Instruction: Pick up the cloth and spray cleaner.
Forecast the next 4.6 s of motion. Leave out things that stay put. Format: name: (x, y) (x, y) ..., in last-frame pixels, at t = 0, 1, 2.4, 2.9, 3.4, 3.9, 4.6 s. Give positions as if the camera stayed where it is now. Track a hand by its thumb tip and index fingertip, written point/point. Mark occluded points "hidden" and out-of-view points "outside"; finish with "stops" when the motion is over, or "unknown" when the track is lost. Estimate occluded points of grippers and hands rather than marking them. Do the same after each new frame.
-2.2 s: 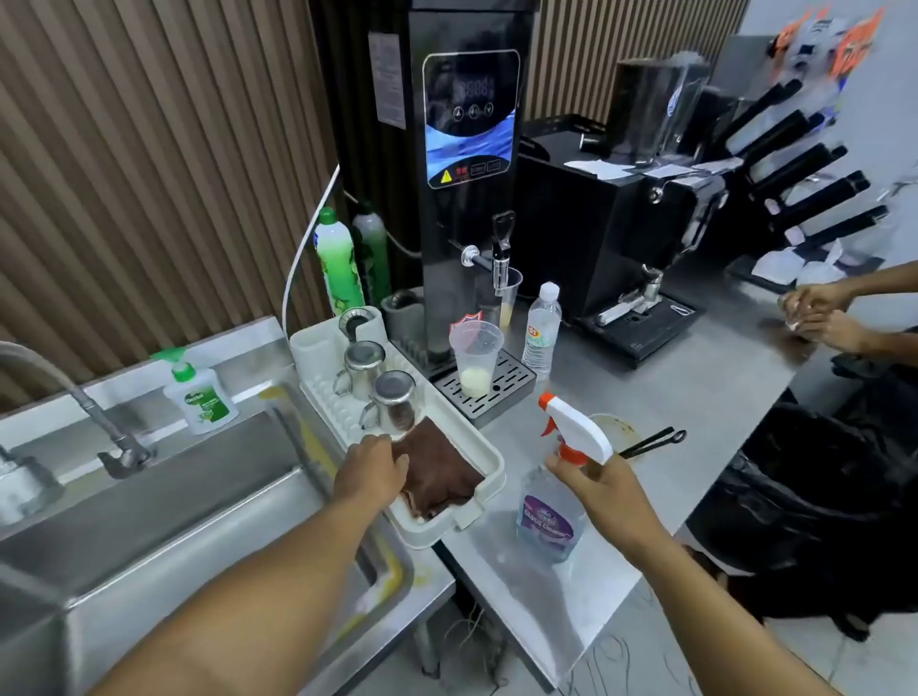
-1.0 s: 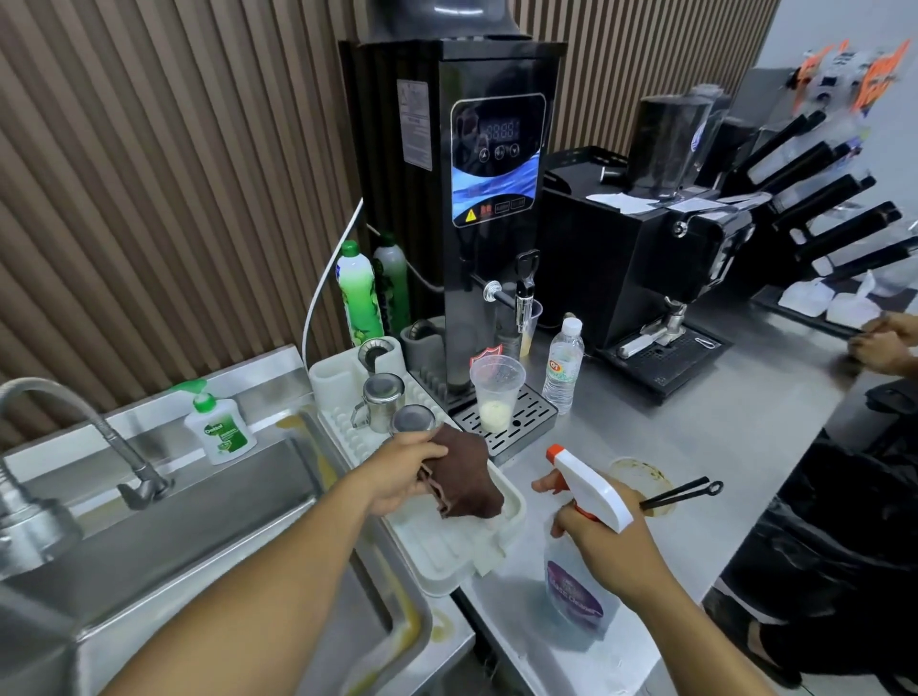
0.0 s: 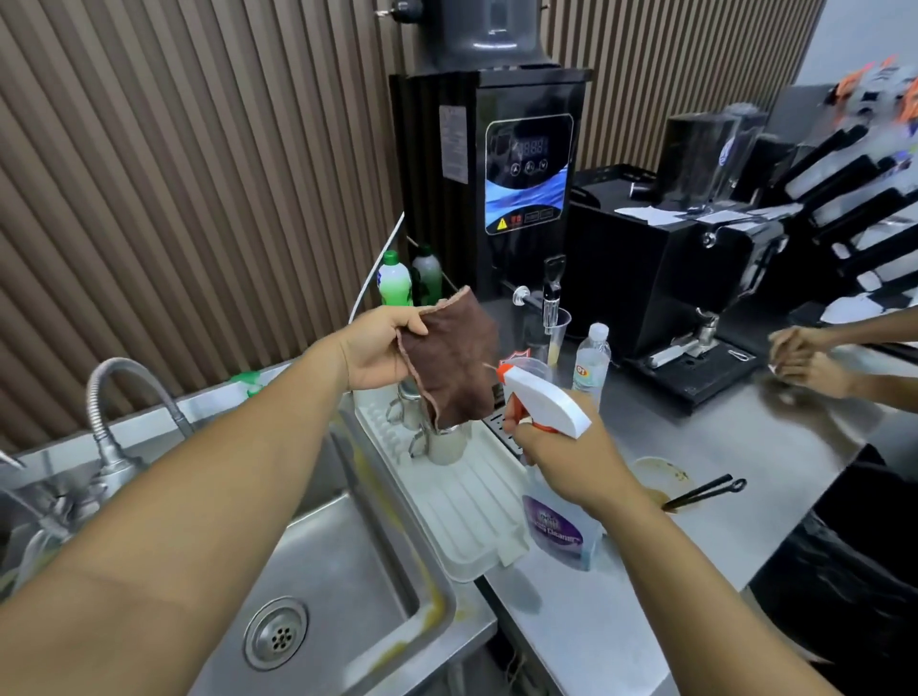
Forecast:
brown cloth: (452, 357) (377, 311) (390, 331) (387, 334) (393, 338) (390, 344) (405, 366)
spray cleaner bottle: (556, 481) (519, 423) (518, 456) (543, 469) (537, 476) (530, 475) (535, 482)
left hand: (425, 339)/(469, 315) (345, 287)/(389, 264) (354, 308)/(391, 292) (350, 306)/(388, 279) (357, 313)/(392, 297) (354, 319)/(390, 300) (374, 342)/(409, 318)
right hand: (517, 431)/(515, 429) (483, 371)/(475, 365) (483, 416)/(481, 418) (508, 432)/(499, 427) (504, 444)/(504, 442) (505, 444)/(478, 416) (498, 448)/(496, 448)

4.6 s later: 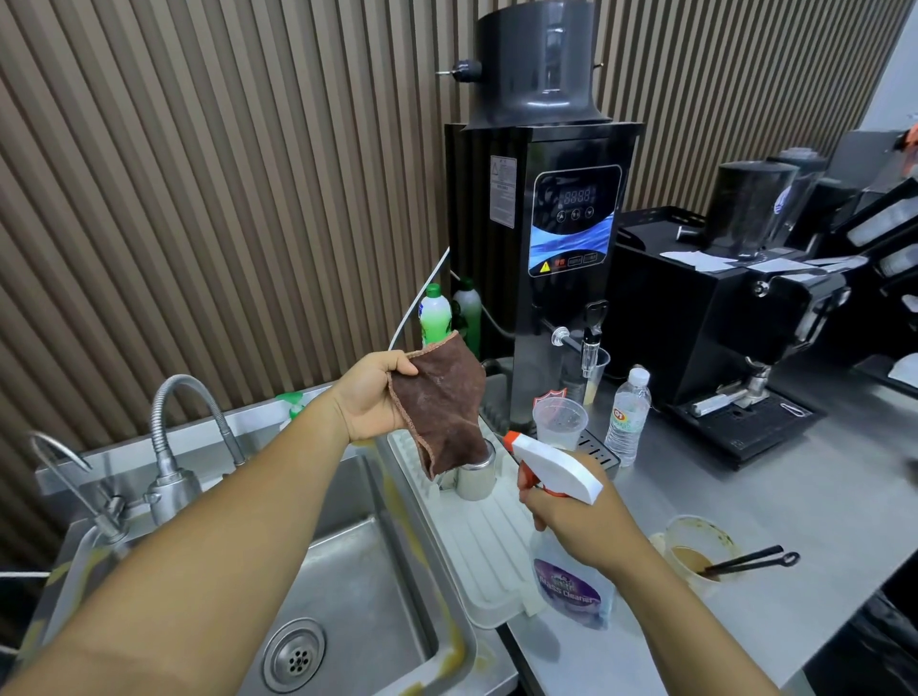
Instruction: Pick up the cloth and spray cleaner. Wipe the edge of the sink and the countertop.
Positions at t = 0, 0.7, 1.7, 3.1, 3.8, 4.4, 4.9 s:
brown cloth: (442, 403) (464, 407) (527, 456) (526, 498) (423, 555) (260, 583) (98, 689)
spray cleaner bottle: (568, 540) (599, 542) (673, 608) (644, 596) (538, 608) (538, 608) hidden
left hand: (415, 378)/(449, 356) (437, 381)/(475, 359) (504, 429)/(538, 411) (505, 465)/(544, 455) (414, 512)/(465, 500) (266, 525)/(285, 521) (87, 637)/(116, 614)
right hand: (531, 497)/(528, 497) (565, 486)/(559, 480) (643, 537)/(653, 524) (638, 603)/(693, 567) (470, 509)/(468, 497) (276, 500)/(266, 504) (86, 600)/(101, 588)

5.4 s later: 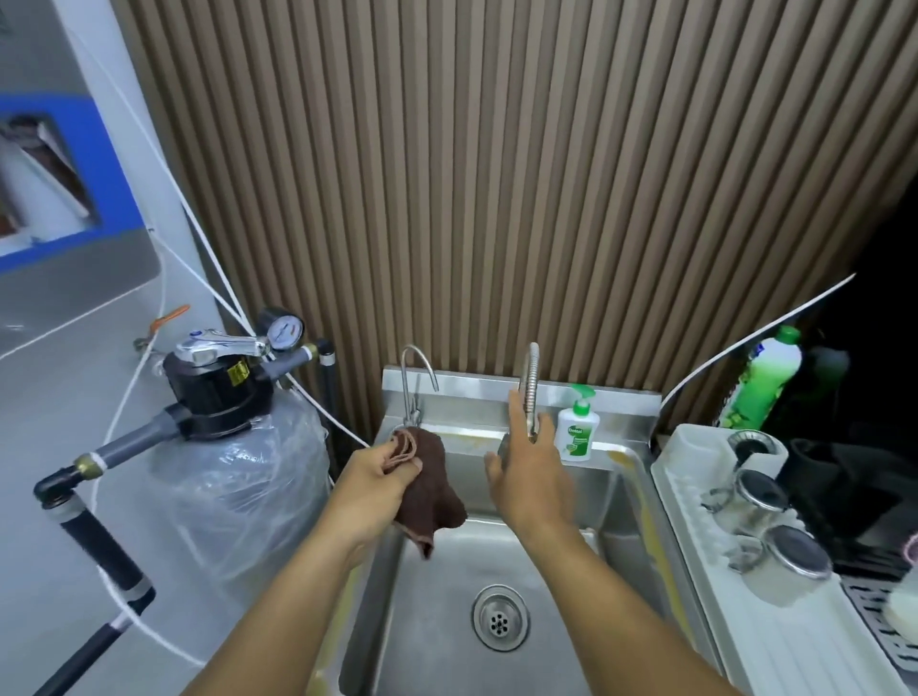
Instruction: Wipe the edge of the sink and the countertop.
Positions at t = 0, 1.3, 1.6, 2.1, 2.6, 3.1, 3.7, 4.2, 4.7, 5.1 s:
brown cloth: (427, 492) (456, 452) (458, 449) (456, 455) (442, 441) (434, 422) (418, 406) (440, 398) (416, 389) (444, 384)
flexible metal faucet: (532, 353) (598, 347) (593, 354) stops
left hand: (415, 464)/(428, 449) (444, 433)/(453, 422) (439, 432)/(447, 431) (443, 433)/(447, 426) (434, 423)/(428, 423) (435, 417)/(428, 416) (432, 403)/(426, 402) (471, 388)/(459, 385) (429, 364)/(417, 375) (474, 389)/(467, 385)
right hand: (494, 451)/(517, 387) (655, 437)/(643, 405) (635, 450)/(643, 417) (519, 455)/(521, 415) (502, 435)/(512, 402) (506, 458)/(526, 433) (502, 469)/(524, 441) (499, 474)/(524, 443) stops

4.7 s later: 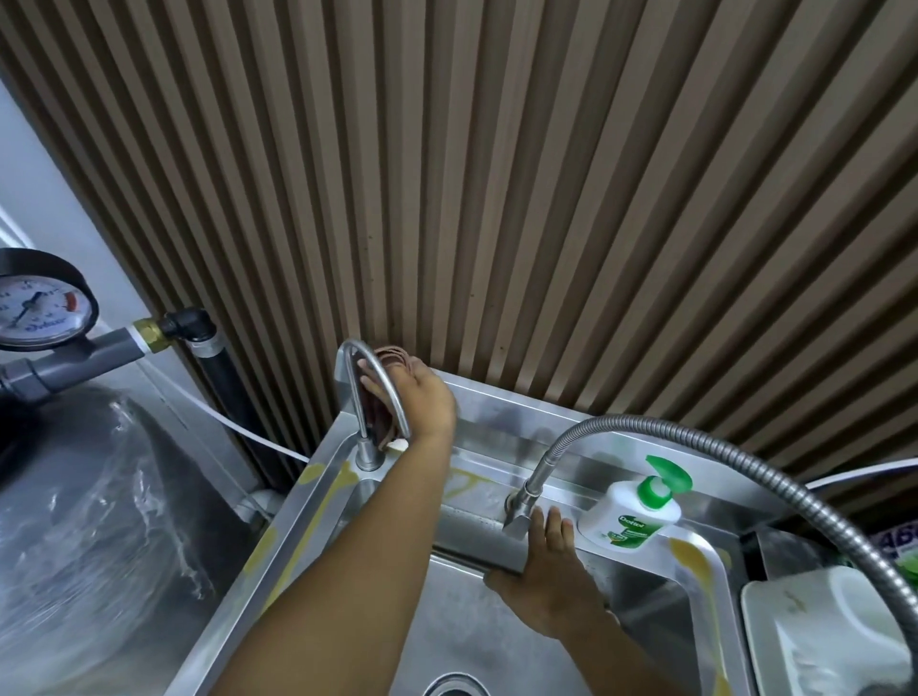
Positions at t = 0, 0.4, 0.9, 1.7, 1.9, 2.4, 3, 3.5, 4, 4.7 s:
brown cloth: (384, 392) (429, 393) (483, 402) (462, 476) (440, 484) (455, 474) (427, 468) (436, 460) (466, 471) (426, 455)
left hand: (409, 357)/(392, 365) (474, 417)/(469, 397) (510, 455)/(522, 410) (482, 528)/(495, 481) (447, 533)/(466, 486) (502, 514)/(522, 498) (430, 510)/(416, 446) (439, 503)/(439, 438) (478, 502)/(484, 451) (432, 490)/(437, 436)
right hand: (488, 562)/(539, 502) (491, 567)/(538, 502) (494, 571)/(538, 502) (491, 573)/(539, 503) (493, 570)/(540, 503) (492, 574)/(543, 506) stops

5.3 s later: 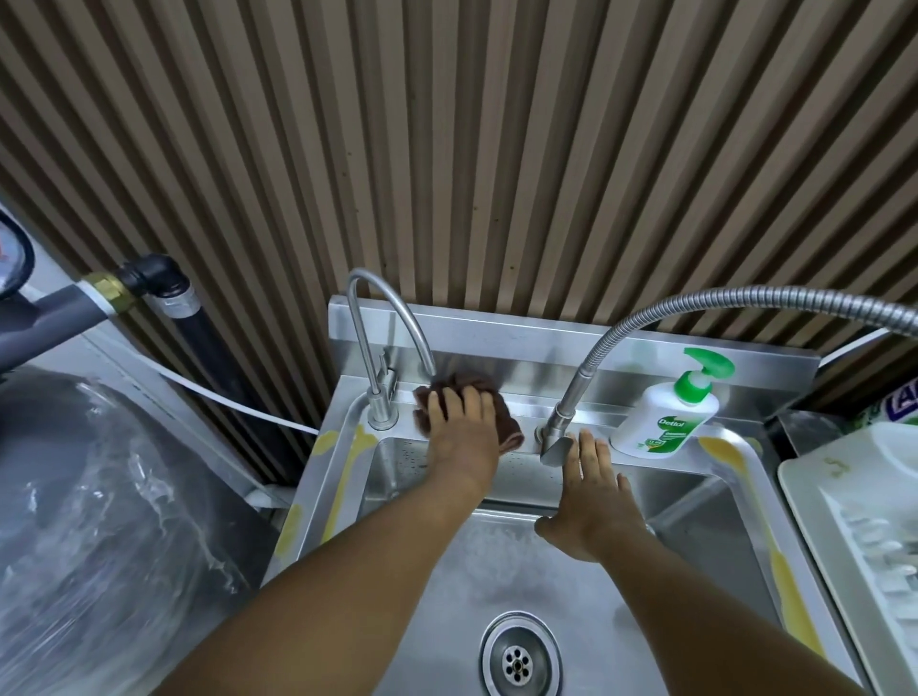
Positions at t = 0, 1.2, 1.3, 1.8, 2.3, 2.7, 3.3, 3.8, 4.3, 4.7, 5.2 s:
brown cloth: (469, 408) (496, 412) (506, 408) (439, 427) (468, 518) (483, 460) (418, 466) (435, 471) (497, 480) (431, 427) (492, 409)
left hand: (473, 441)/(479, 380) (495, 448)/(514, 393) (511, 445)/(527, 395) (431, 471)/(435, 406) (462, 519)/(468, 499) (475, 462)/(478, 446) (428, 477)/(427, 462) (436, 476)/(442, 461) (485, 489)/(489, 468) (427, 440)/(442, 419) (524, 449)/(504, 399)

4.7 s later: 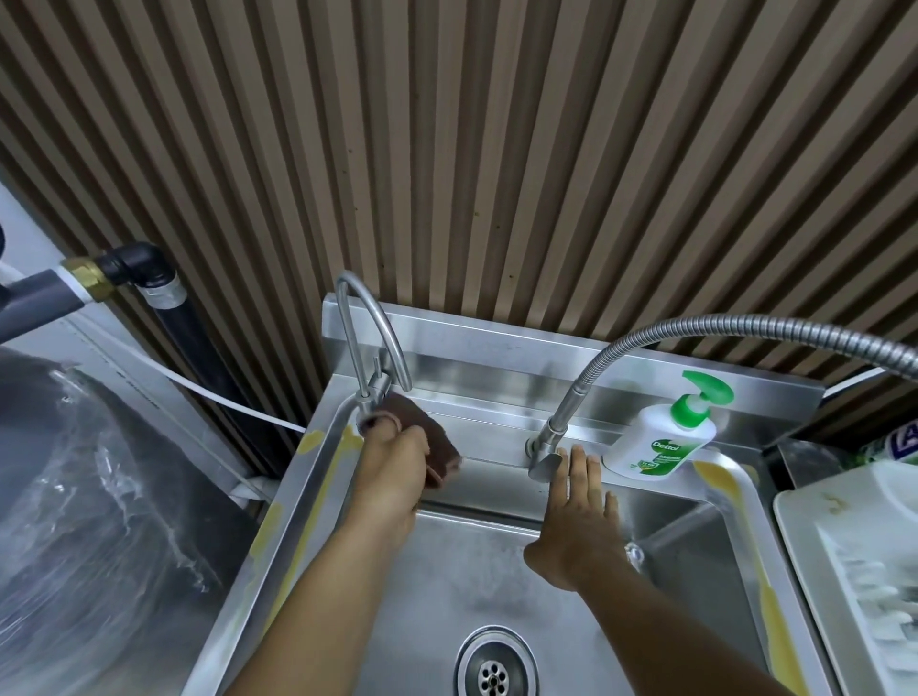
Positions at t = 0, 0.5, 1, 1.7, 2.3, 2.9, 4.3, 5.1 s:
brown cloth: (417, 435) (483, 419) (460, 430) (449, 428) (436, 425) (426, 475) (343, 414) (342, 437)
left hand: (413, 447)/(430, 428) (513, 462)/(497, 409) (435, 471)/(464, 409) (441, 481)/(455, 422) (428, 456)/(437, 387) (423, 499)/(444, 449) (356, 442)/(358, 393) (382, 469)/(352, 412)
right hand: (531, 540)/(566, 451) (533, 541)/(567, 453) (531, 538)/(566, 452) (529, 539)/(564, 450) (528, 537)/(563, 451) (532, 532)/(564, 457) (424, 508)/(446, 412) (420, 523)/(431, 416)

